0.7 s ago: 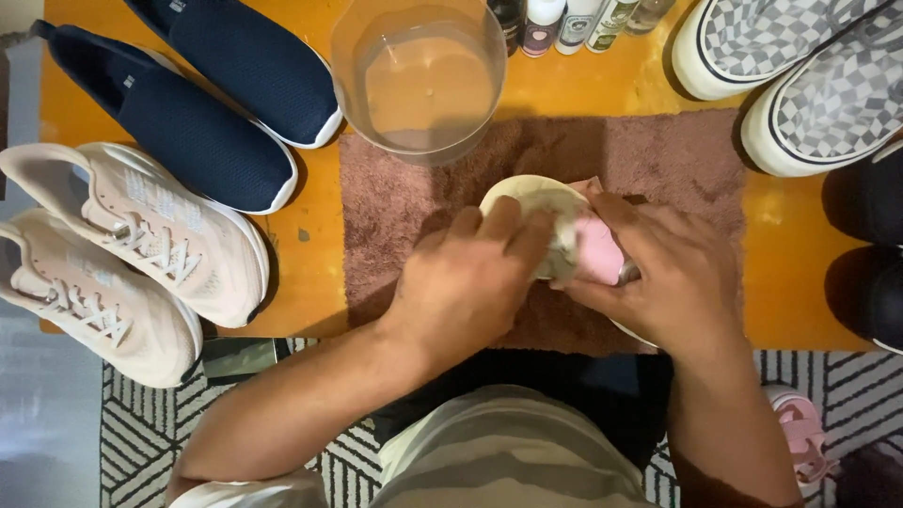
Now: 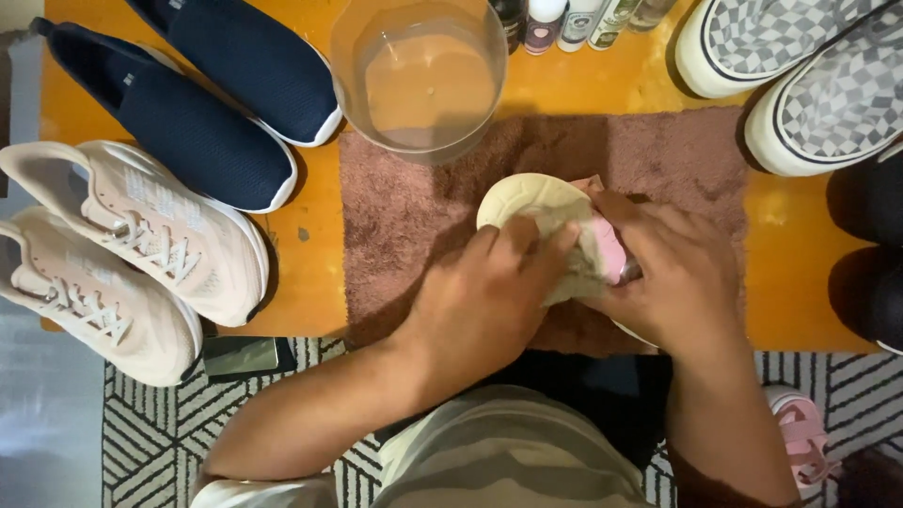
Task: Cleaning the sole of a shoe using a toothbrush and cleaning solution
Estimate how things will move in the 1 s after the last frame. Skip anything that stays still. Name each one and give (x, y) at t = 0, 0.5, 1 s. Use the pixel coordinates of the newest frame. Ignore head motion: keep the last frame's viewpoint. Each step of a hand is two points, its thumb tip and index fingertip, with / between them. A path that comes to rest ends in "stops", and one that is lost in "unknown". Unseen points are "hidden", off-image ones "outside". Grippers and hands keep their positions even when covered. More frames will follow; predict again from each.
crumpled grey-green cloth: (571, 247) (515, 270) (510, 223)
left hand: (533, 288)/(572, 226) (495, 297)/(515, 255) (499, 268)/(502, 199)

